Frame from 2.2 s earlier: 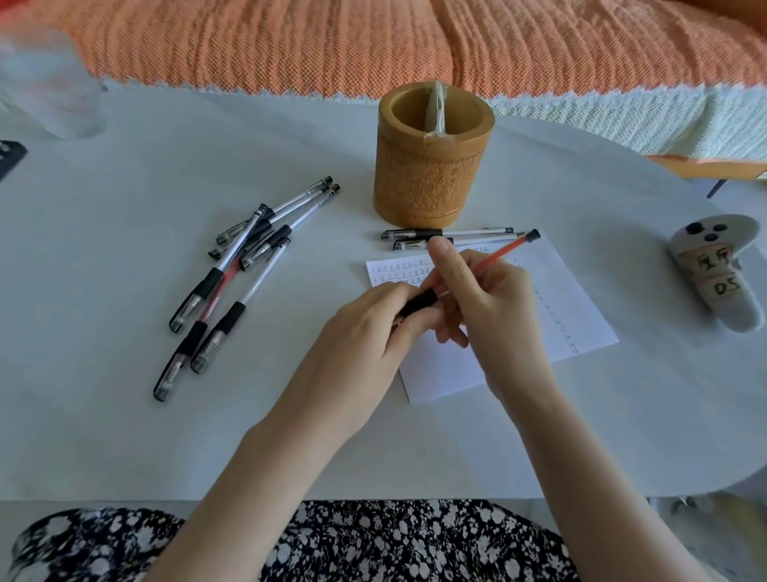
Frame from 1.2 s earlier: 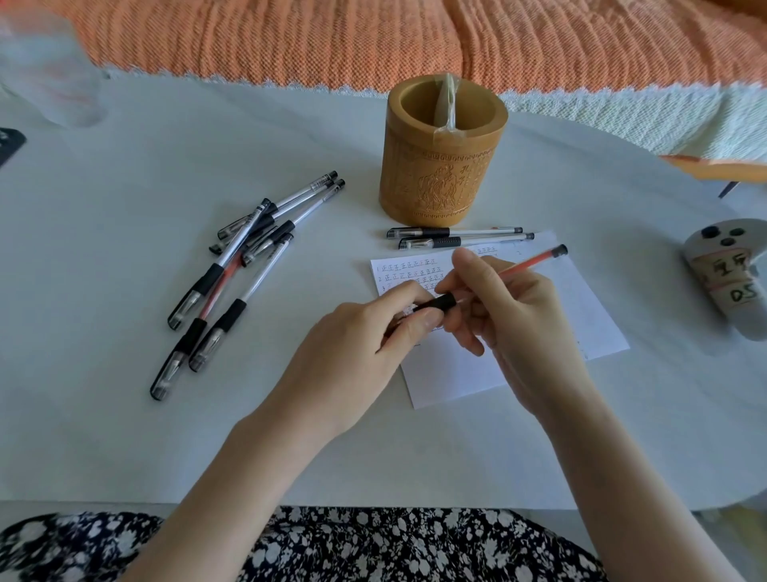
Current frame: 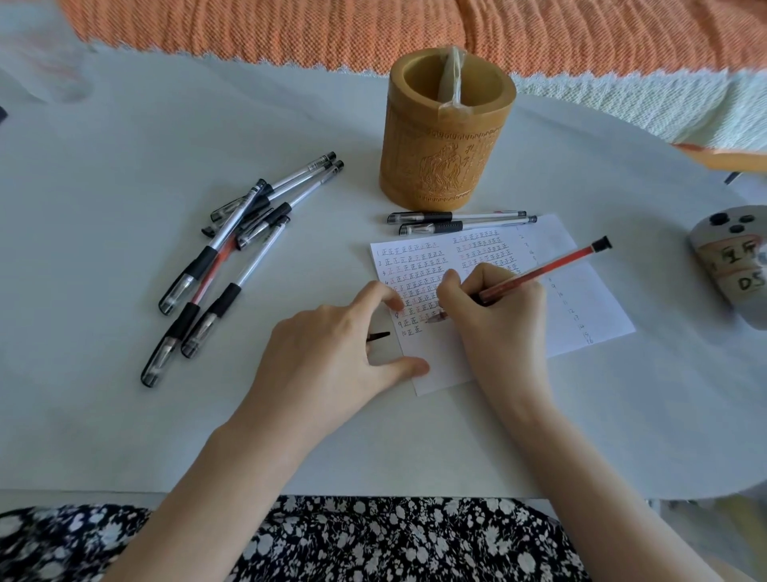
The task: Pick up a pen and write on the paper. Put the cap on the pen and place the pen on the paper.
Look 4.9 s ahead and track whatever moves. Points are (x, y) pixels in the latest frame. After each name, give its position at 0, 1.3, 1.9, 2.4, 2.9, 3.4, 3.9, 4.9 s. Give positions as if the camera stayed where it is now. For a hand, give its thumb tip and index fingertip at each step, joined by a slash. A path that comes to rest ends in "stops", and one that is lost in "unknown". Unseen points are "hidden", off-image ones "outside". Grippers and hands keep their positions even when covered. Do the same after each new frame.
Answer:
red gel pen with black grip: (523, 280) (516, 280) (516, 278) (512, 280) (512, 279) (517, 277) (552, 270) (490, 279)
left hand: (437, 365)/(401, 306) (437, 365)/(401, 306) (439, 365)/(402, 306) (439, 365)/(400, 305) (438, 364)/(402, 305) (440, 363)/(403, 303) (426, 332)/(416, 296) (433, 317)/(418, 340)
right hand: (447, 275)/(472, 318) (445, 279)/(474, 316) (448, 278)/(477, 315) (443, 280)/(475, 316) (442, 282)/(473, 318) (447, 283)/(477, 316) (460, 236)/(465, 283) (428, 283)/(448, 303)

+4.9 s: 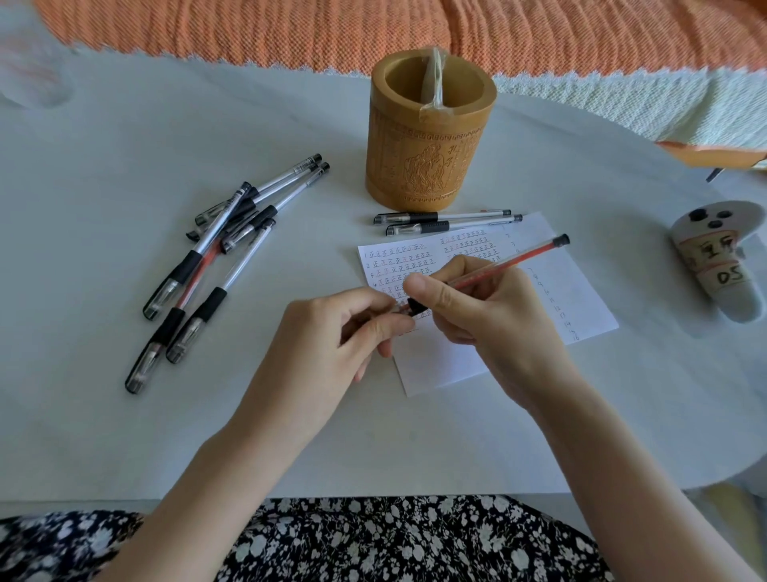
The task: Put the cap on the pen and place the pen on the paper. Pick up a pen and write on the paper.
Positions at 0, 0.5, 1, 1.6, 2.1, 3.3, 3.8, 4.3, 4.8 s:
red gel pen with black grip: (472, 278) (473, 275) (447, 244) (437, 235) stops
clear gel pen with black grip: (222, 289) (222, 289) (222, 289) (252, 284) (380, 284) (527, 269) (513, 277) stops
left hand: (418, 317)/(404, 340) (420, 314)/(404, 341) (332, 270)/(335, 276) (254, 273)/(288, 266) (393, 305)/(367, 254) (432, 357)/(400, 317) stops
right hand: (411, 284)/(431, 304) (407, 286)/(428, 301) (456, 215)/(427, 254) (459, 238)/(430, 250) (417, 232)/(399, 259) (442, 250)/(450, 290) (443, 275)/(467, 315) (440, 274)/(463, 314) (444, 275)/(471, 313)

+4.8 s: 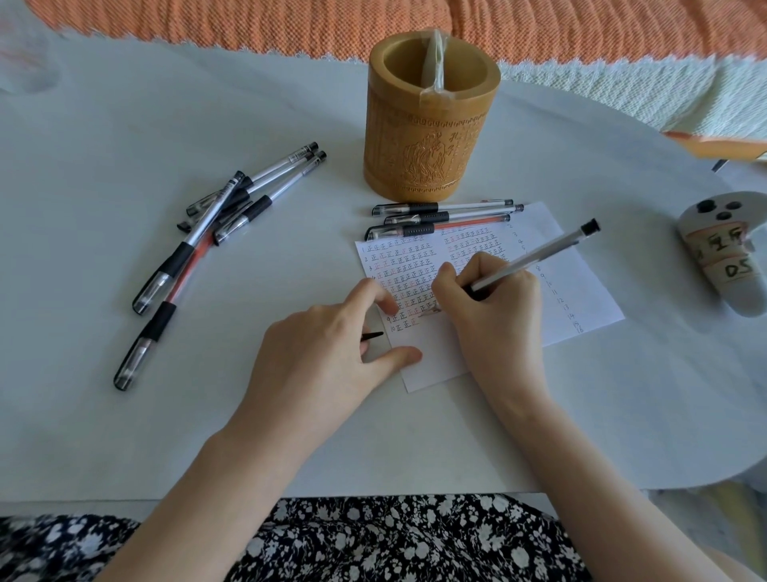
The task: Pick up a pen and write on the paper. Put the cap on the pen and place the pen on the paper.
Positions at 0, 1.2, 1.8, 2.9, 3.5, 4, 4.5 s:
clear gel pen with black grip: (515, 266) (516, 266) (513, 267) (522, 265) (504, 264) (510, 264) (486, 274)
left hand: (430, 352)/(396, 308) (428, 349)/(393, 309) (430, 349)/(394, 306) (430, 352)/(395, 309) (416, 336)/(438, 289) (433, 342)/(449, 275) (435, 328)/(430, 281)
right hand: (444, 268)/(472, 307) (443, 270)/(469, 305) (441, 275)/(469, 309) (446, 271)/(471, 306) (449, 266)/(436, 304) (449, 268)/(439, 305) (411, 282)/(438, 302)

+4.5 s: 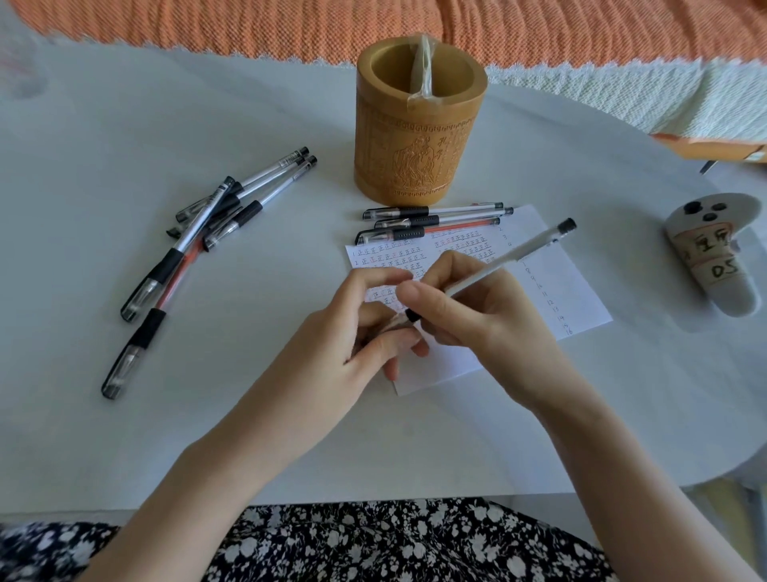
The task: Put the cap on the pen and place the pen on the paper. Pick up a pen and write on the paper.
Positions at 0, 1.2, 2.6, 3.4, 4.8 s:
clear gel pen with black grip: (473, 278) (440, 244) (434, 239) stops
clear gel pen with black grip: (179, 250) (179, 250) (320, 243) (416, 257) (522, 267)
left hand: (423, 332)/(419, 285) (388, 263)/(378, 275) (304, 267)/(302, 237) (392, 276)/(396, 293) (425, 351)/(387, 307)
right hand: (400, 286)/(427, 307) (450, 205)/(421, 265) (381, 231)/(367, 243) (421, 228)/(405, 256) (443, 270)/(463, 308)

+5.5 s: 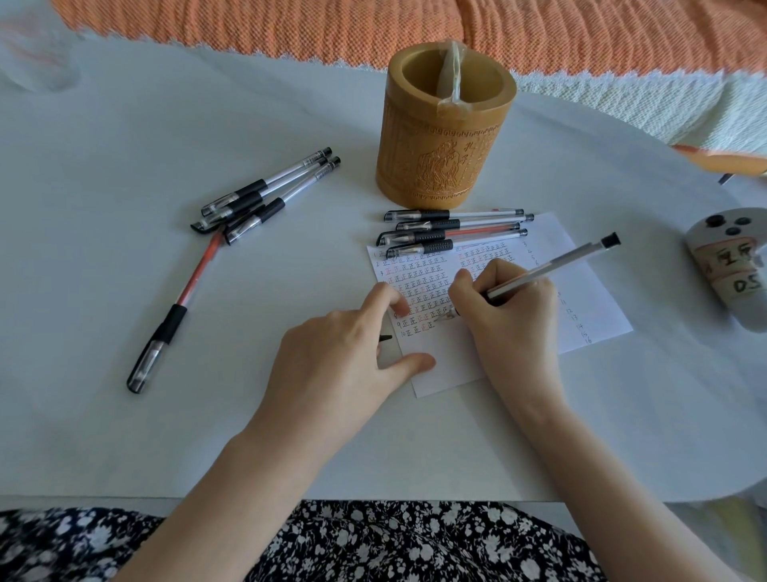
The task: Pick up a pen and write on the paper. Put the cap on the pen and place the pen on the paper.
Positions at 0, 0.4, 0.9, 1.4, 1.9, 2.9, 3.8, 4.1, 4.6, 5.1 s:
clear gel pen with black grip: (537, 274) (542, 274) (538, 272) (539, 274) (535, 274) (538, 273) (524, 274) (509, 279) (490, 286) (474, 275)
left hand: (444, 354)/(407, 307) (444, 355)/(406, 307) (444, 355)/(406, 307) (444, 354)/(406, 306) (444, 355)/(406, 307) (447, 351)/(409, 304) (440, 326)/(455, 292) (443, 329)/(467, 271) (437, 319)/(422, 306) (432, 299)/(414, 296)
right hand: (459, 274)/(483, 311) (464, 274)/(489, 312) (462, 284)/(490, 313) (464, 276)/(490, 310) (461, 284)/(488, 314) (464, 287)/(492, 310) (455, 267)/(457, 306) (436, 266)/(442, 308) (436, 288)/(439, 303) (450, 274)/(449, 287)

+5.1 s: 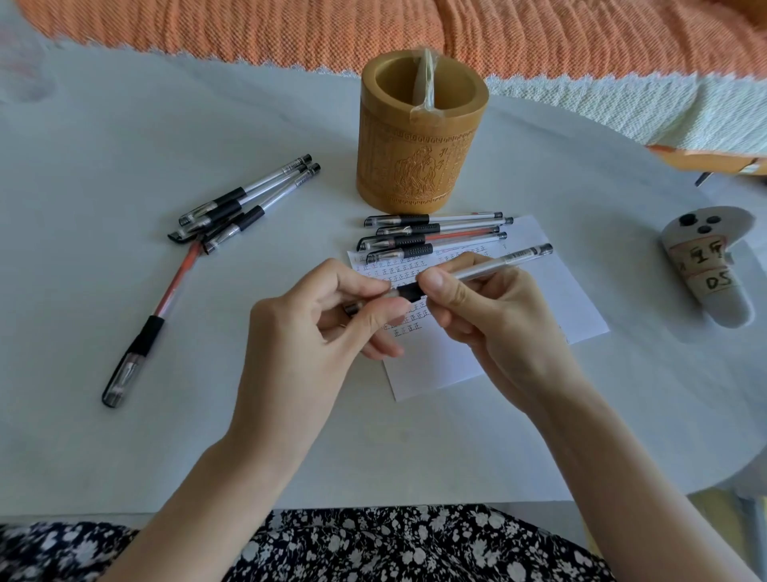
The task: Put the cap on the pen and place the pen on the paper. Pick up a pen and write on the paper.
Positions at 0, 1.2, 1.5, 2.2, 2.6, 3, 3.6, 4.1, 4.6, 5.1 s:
clear gel pen with black grip: (448, 280) (427, 230) stops
red gel pen with black grip: (156, 318) (156, 318) (156, 318) (202, 261) (375, 296) (405, 280) (424, 280) (457, 291) (526, 272) (518, 272)
left hand: (406, 305)/(390, 302) (382, 221)/(378, 206) (244, 252)/(244, 228) (244, 245)/(212, 228) (402, 301)/(360, 275) (401, 295)/(395, 307) (423, 295)/(405, 319) (449, 325)/(433, 318) (419, 353)/(388, 321) (419, 352)/(386, 320)
right hand: (424, 279)/(423, 292) (438, 269)/(440, 285) (431, 278)/(432, 289) (384, 264)/(378, 283) (415, 242)/(383, 261) (458, 220)/(425, 250) (475, 224)/(446, 255) (396, 292)/(436, 295) (435, 255)/(454, 295) (447, 274)/(464, 313)

